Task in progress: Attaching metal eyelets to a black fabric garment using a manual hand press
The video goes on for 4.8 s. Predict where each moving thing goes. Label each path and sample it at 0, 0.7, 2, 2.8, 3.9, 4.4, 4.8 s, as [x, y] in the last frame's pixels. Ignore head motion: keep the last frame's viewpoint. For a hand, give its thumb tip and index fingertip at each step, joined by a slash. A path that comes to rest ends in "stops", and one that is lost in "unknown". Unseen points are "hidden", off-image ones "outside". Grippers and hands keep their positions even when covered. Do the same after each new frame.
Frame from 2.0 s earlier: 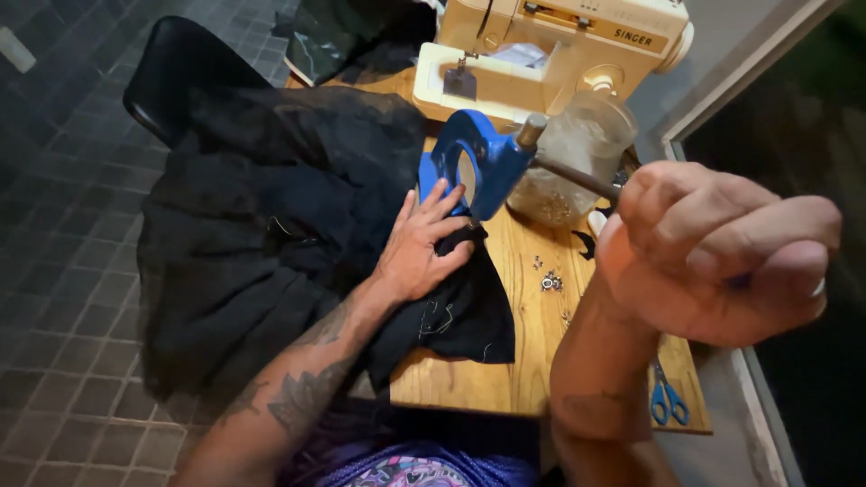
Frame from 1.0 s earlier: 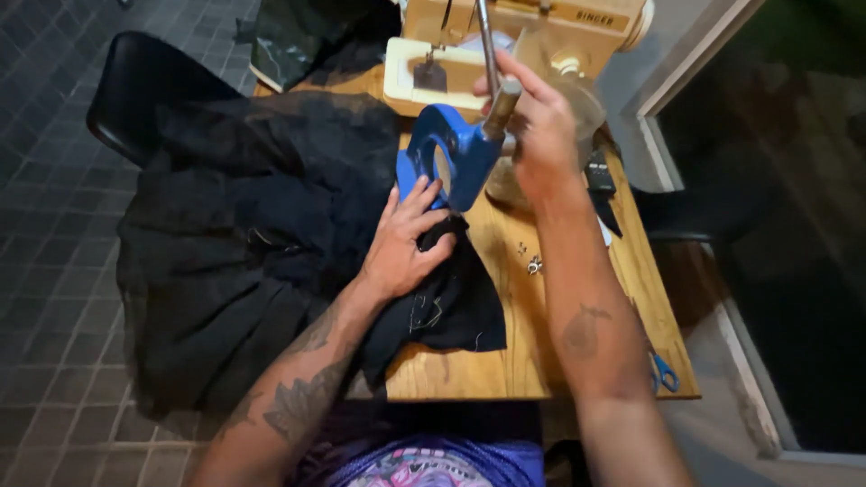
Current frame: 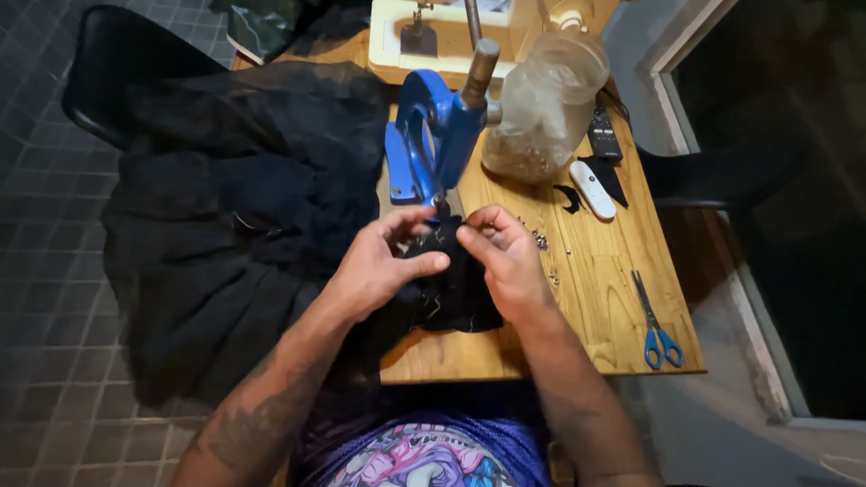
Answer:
black fabric garment: [271, 230] [287, 241] [288, 242] [282, 243] [271, 243] stops
left hand: [448, 263]/[433, 213] [424, 343]/[442, 331] [418, 368]/[452, 340] [445, 317]/[430, 339] [408, 246]/[418, 253] [434, 247]/[435, 269] [430, 237]/[439, 264]
right hand: [457, 232]/[464, 225] [461, 337]/[456, 352] [479, 340]/[456, 340] [452, 327]/[463, 317] [489, 313]/[494, 308] [461, 296]/[457, 265] [465, 287]/[464, 284]

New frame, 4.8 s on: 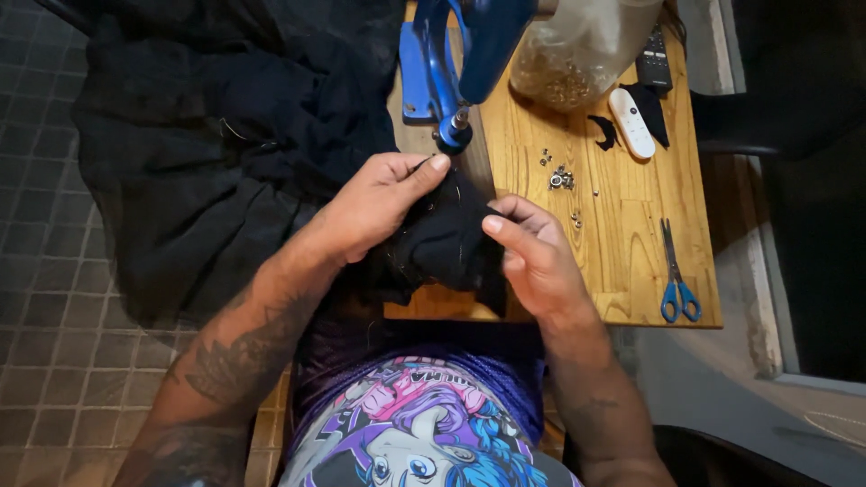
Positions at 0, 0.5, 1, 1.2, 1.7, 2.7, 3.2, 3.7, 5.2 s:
black fabric garment: [265, 156] [264, 154] [262, 155] [263, 155] [265, 157] [264, 146] [273, 158] [269, 165] [273, 172]
left hand: [449, 160]/[456, 192] [451, 154]/[439, 200] [454, 149]/[439, 192] [456, 142]/[441, 186] [467, 122]/[454, 169] [461, 153]/[453, 142] [401, 294]/[382, 323] [409, 345]/[424, 311] [452, 351]/[429, 330]
right hand: [484, 221]/[483, 217] [463, 236]/[466, 227] [456, 247]/[460, 229] [460, 252]/[466, 239] [466, 227]/[469, 210] [457, 198]/[467, 194] [480, 315]/[467, 291] [478, 350]/[459, 333] [488, 363]/[474, 333]

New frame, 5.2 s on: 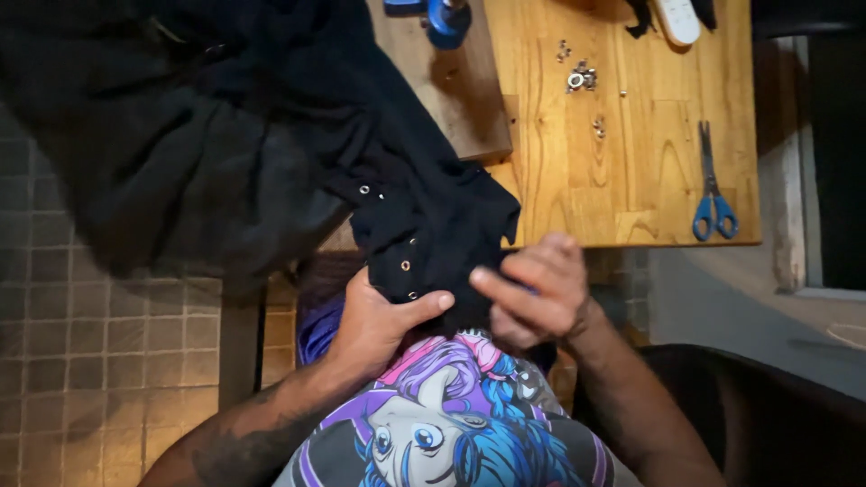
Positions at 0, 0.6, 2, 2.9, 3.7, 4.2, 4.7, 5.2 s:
left hand: [456, 292]/[429, 271] [447, 292]/[427, 265] [457, 280]/[432, 251] [454, 279]/[434, 245] [460, 277]/[432, 251] [454, 257]/[426, 237] [452, 262]/[427, 239] [448, 264]/[423, 243]
right hand: [496, 303]/[479, 271] [583, 77]/[583, 73] [459, 253]/[459, 249] [467, 248]/[464, 246] [469, 243]/[468, 241] [463, 247]/[459, 249] [455, 259]/[455, 254] [462, 256]/[462, 254]

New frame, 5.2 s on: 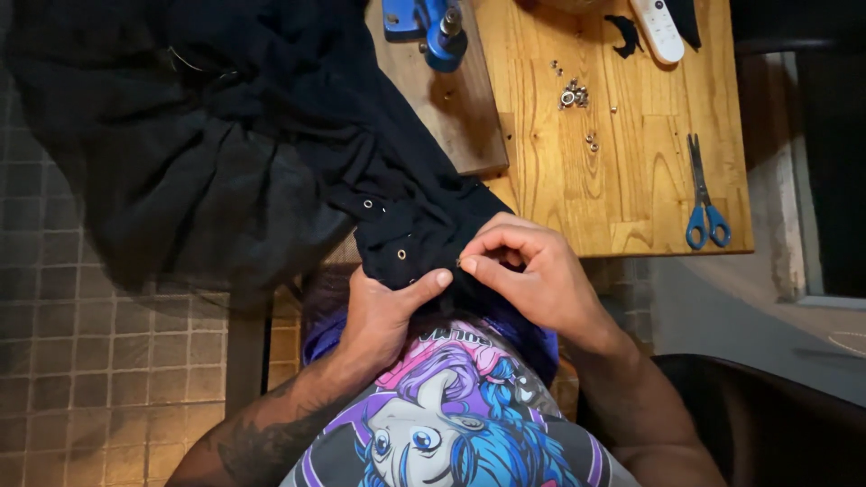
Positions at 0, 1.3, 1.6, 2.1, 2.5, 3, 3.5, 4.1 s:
black fabric garment: [237, 108] [239, 104] [236, 98] [240, 99] [238, 92] [233, 87] [233, 92] [230, 82]
small metal eyelet: [459, 262] hidden hidden [458, 267] [486, 245] [471, 177] hidden hidden
left hand: [452, 273]/[427, 253] [450, 271]/[427, 249] [447, 263]/[427, 242] [421, 249]/[432, 223] [439, 287]/[448, 225] [392, 203]/[396, 157] [420, 4]/[423, 35] outside
right hand: [465, 265]/[465, 263] [461, 269]/[461, 270] [456, 284]/[457, 261] [481, 258]/[471, 235] [516, 210]/[484, 207] [476, 176]/[470, 153] [470, 42]/[483, 49] [443, 20]/[464, 7]

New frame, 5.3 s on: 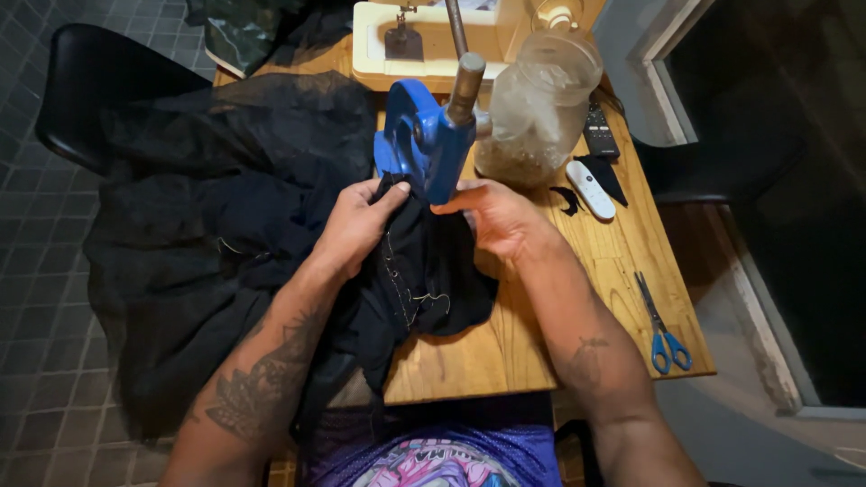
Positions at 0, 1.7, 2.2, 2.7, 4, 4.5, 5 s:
metal lever of the blue hand press: [455, 22] hidden hidden [557, 46] [471, 2] [456, 25] [456, 25]
left hand: [413, 185]/[413, 197] [440, 223]/[435, 201] [440, 224]/[434, 205] [434, 228]/[436, 213] [433, 232]/[431, 209] [442, 225]/[433, 207] [440, 235]/[429, 201]

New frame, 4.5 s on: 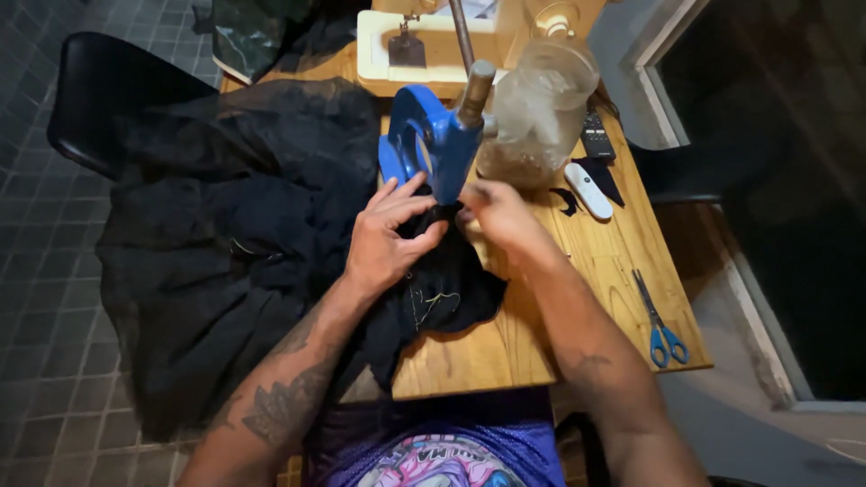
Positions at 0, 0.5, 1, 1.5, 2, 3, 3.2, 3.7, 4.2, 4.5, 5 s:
left hand: [448, 223]/[439, 206] [447, 232]/[436, 199] [442, 292]/[465, 267] [417, 354]/[414, 355] [412, 371]/[422, 359] [448, 333]/[439, 343] [438, 335]/[425, 351] [432, 333]/[417, 353] [431, 334]/[421, 352] [434, 343]/[426, 352] [434, 389]/[446, 379]
right hand: [457, 181]/[451, 196] [455, 212]/[457, 213] [441, 314]/[425, 319] [444, 359]/[444, 341] [457, 368]/[442, 359] [442, 339]/[448, 328] [442, 338]/[444, 332] [434, 363]/[442, 360] [436, 350]/[436, 347] [463, 343]/[460, 311] [468, 380]/[449, 342]

